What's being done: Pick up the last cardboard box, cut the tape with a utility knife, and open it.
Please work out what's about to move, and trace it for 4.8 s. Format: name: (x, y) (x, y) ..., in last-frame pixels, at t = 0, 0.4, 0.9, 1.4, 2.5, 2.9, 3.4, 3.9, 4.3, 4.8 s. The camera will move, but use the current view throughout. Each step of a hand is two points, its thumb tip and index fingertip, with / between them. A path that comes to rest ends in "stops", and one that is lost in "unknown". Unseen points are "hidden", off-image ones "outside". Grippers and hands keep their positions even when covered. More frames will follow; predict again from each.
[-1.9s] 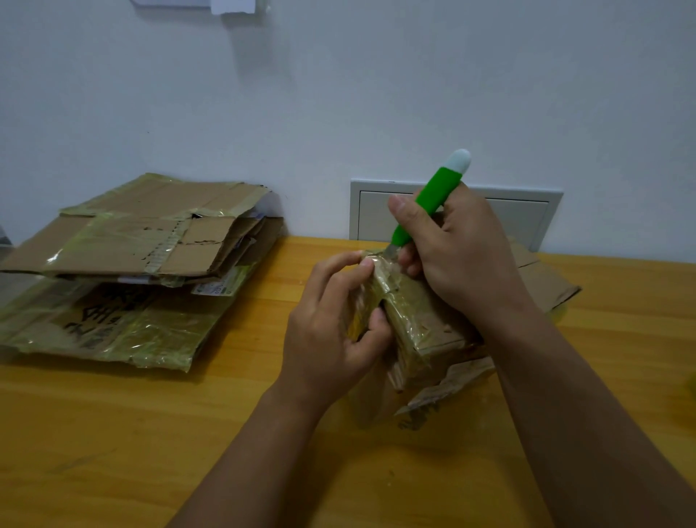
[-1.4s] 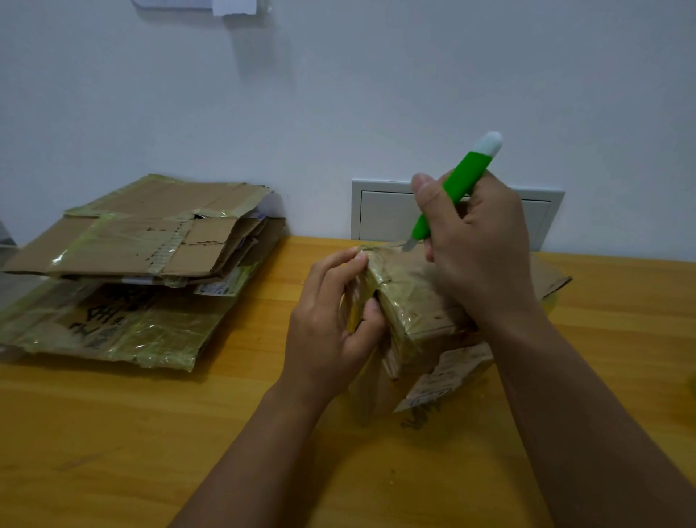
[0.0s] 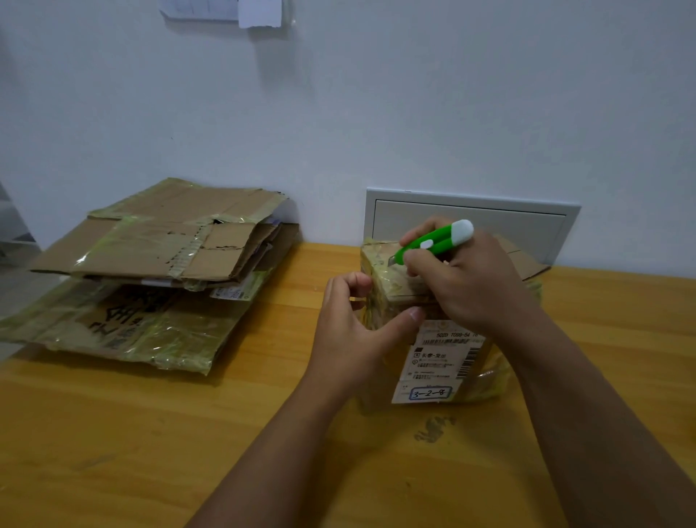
small taped cardboard box with shipping label: (440, 327) (440, 326) (442, 325) (435, 291) (434, 295) (432, 297) (426, 301) (420, 290) (423, 297) (424, 301)
green and white utility knife: (433, 243) (435, 245) (448, 242) (461, 243) (461, 241) (450, 244) (470, 231) (473, 235) (473, 223) (468, 223)
left hand: (420, 317)/(378, 285) (420, 315)/(375, 285) (422, 317)/(374, 275) (427, 329)/(381, 269) (425, 335)/(378, 276) (424, 338)/(381, 279) (388, 301)/(385, 238) (420, 319)/(399, 230) (398, 293)/(370, 245) (398, 289)/(392, 242)
right hand: (405, 253)/(400, 256) (407, 251)/(403, 259) (426, 246)/(412, 254) (433, 258)/(413, 252) (433, 251)/(419, 250) (424, 254)/(414, 256) (443, 224)/(436, 212) (446, 226)/(440, 215) (444, 217)/(436, 211) (435, 227)/(436, 224)

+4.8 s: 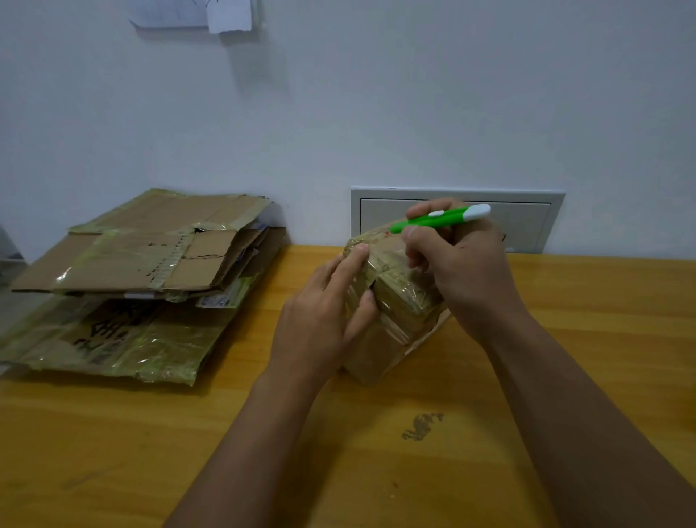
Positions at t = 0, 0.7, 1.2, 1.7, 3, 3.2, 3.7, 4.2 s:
small taped cardboard box with shipping label: (400, 299) (408, 303) (403, 295) (387, 293) (407, 299) (405, 298) (399, 304) (394, 303)
green and white utility knife: (438, 219) (438, 225) (452, 222) (447, 220) (411, 242) (407, 245) (390, 253) (404, 254)
left hand: (374, 288)/(366, 241) (382, 283)/(382, 248) (341, 275)/(350, 252) (324, 264)/(304, 257) (390, 328)/(363, 260) (392, 327)/(356, 256) (399, 330)/(358, 267) (390, 324)/(342, 271)
right hand: (406, 225)/(407, 222) (404, 221)/(408, 246) (427, 217)/(421, 247) (419, 209)/(413, 234) (391, 247)/(383, 244) (389, 252)/(381, 250) (373, 259)/(367, 259) (383, 260)/(378, 266)

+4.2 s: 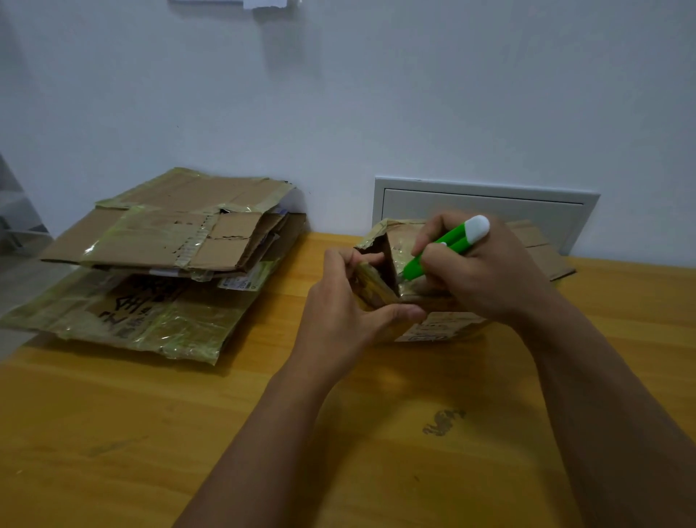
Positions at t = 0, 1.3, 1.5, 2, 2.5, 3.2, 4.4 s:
small taped cardboard box with shipping label: (430, 296) (437, 290) (432, 284) (428, 285) (417, 279) (393, 288) (389, 321)
green and white utility knife: (446, 245) (495, 325) (496, 321) (517, 292) (489, 300) (508, 301) (490, 327)
left hand: (425, 316)/(375, 259) (410, 335)/(408, 296) (440, 327)/(403, 290) (435, 294)/(414, 295) (421, 273)/(428, 293) (373, 299)/(310, 276) (393, 331)/(370, 330)
right hand: (424, 251)/(416, 257) (450, 326)/(452, 299) (450, 324)/(454, 288) (502, 300)/(498, 276) (410, 314)/(464, 294) (457, 303)/(486, 303) (468, 328)/(459, 327)

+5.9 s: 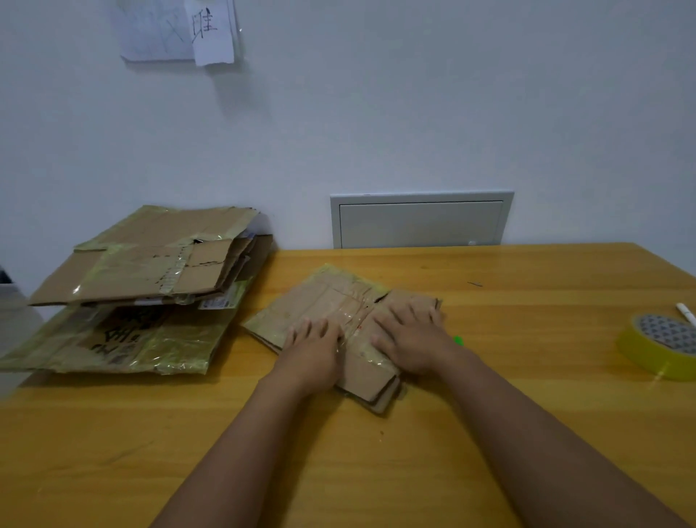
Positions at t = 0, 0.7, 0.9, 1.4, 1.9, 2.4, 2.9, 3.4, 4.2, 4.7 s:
small taped cardboard box with shipping label: (348, 332) (345, 336) (340, 338) (336, 346) (332, 344) (336, 334) (275, 249) (165, 212) (153, 246) (179, 261)
left hand: (334, 348)/(342, 332) (343, 336)/(338, 316) (338, 338)/(333, 315) (329, 340)/(316, 317) (340, 345)/(316, 318) (291, 319)/(267, 282) (231, 268)/(223, 244) (123, 297)/(81, 229) (140, 284)/(150, 264) (173, 266)/(176, 251)
right hand: (371, 336)/(374, 312) (358, 329)/(365, 307) (354, 332)/(368, 321) (343, 325)/(342, 303) (352, 323)/(359, 303) (368, 317)/(395, 296) (324, 281)/(362, 252) (240, 235)/(266, 200) (169, 235)/(181, 229) (175, 271)/(193, 253)

